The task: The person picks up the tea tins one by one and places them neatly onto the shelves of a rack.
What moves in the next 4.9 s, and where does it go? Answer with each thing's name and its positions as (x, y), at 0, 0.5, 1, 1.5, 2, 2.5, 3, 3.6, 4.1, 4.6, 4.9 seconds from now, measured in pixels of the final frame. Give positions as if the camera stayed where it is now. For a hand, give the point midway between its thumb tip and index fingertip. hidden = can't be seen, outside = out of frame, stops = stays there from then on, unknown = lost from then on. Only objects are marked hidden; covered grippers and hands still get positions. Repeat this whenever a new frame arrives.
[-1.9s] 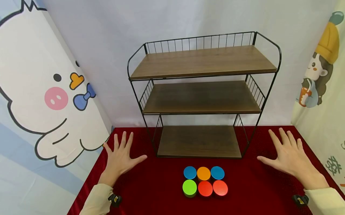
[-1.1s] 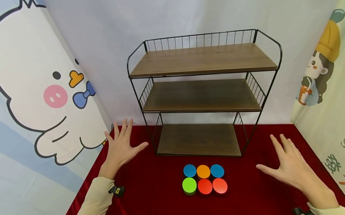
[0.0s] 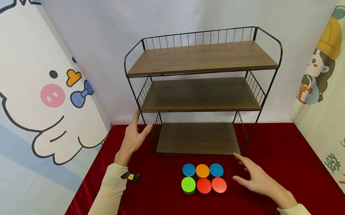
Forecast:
blue round tea tin: (216, 171) (216, 171) (216, 171) (216, 171) (216, 171) (218, 168) (219, 162) (221, 155) (224, 147) (227, 143) (228, 141)
right hand: (228, 162) (218, 163) (214, 164) (212, 167) (212, 167) (214, 165) (214, 160) (217, 152) (220, 146) (223, 143) (225, 141)

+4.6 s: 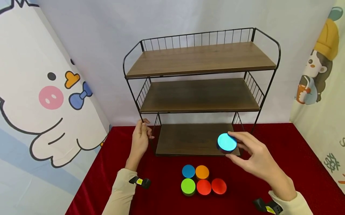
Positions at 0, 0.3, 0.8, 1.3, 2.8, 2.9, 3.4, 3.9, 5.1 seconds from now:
blue round tea tin: (226, 144) (228, 142) (232, 137) (236, 128) (254, 90) (255, 89) (259, 77) (250, 64) (245, 54)
right hand: (222, 144) (224, 142) (229, 137) (233, 128) (250, 94) (251, 92) (255, 82) (244, 68) (240, 57)

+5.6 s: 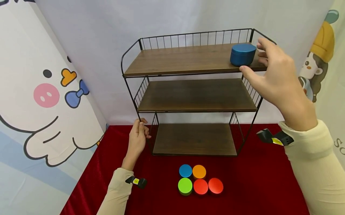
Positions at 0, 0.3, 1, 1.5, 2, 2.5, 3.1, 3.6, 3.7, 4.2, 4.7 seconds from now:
red round tea tin: (216, 186) (216, 186) (216, 186) (216, 186) (216, 186) (216, 186) (216, 186) (216, 186) (216, 186) (217, 186) (220, 178)
left hand: (145, 121) (145, 121) (145, 122) (145, 125) (146, 128) stops
right hand: (242, 59) (251, 67) (232, 122) (216, 155) (218, 169) (216, 176) (211, 180) (209, 181) (209, 181) (211, 181) (214, 173)

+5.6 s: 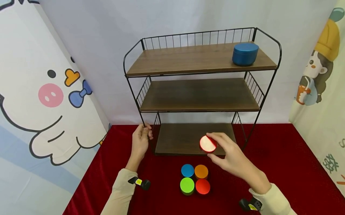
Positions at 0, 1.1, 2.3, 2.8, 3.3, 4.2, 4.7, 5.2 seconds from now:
red round tea tin: (208, 145) (190, 113) (170, 83) (166, 67) (162, 62) stops
right hand: (204, 143) (187, 113) (169, 86) (165, 70) (164, 65) (165, 64) (168, 60) (181, 67)

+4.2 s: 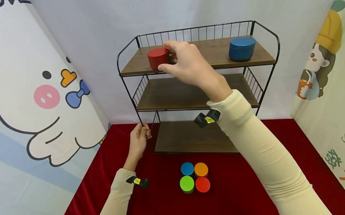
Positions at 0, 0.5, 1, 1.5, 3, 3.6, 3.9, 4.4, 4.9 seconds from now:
right hand: (160, 61) (162, 57) (176, 64) (195, 105) (205, 165) (202, 165) (200, 165) stops

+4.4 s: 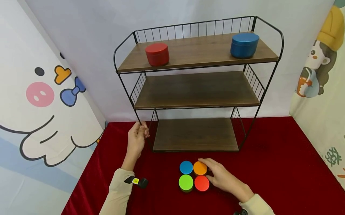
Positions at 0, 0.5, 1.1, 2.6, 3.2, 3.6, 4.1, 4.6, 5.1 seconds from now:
orange round tea tin: (200, 168) (200, 169) (201, 167) (214, 130) (220, 118) (226, 107) (228, 99) (233, 94) (233, 93)
right hand: (198, 164) (198, 164) (199, 163) (212, 130) (217, 119) (223, 110) (225, 101) (229, 97) (231, 95)

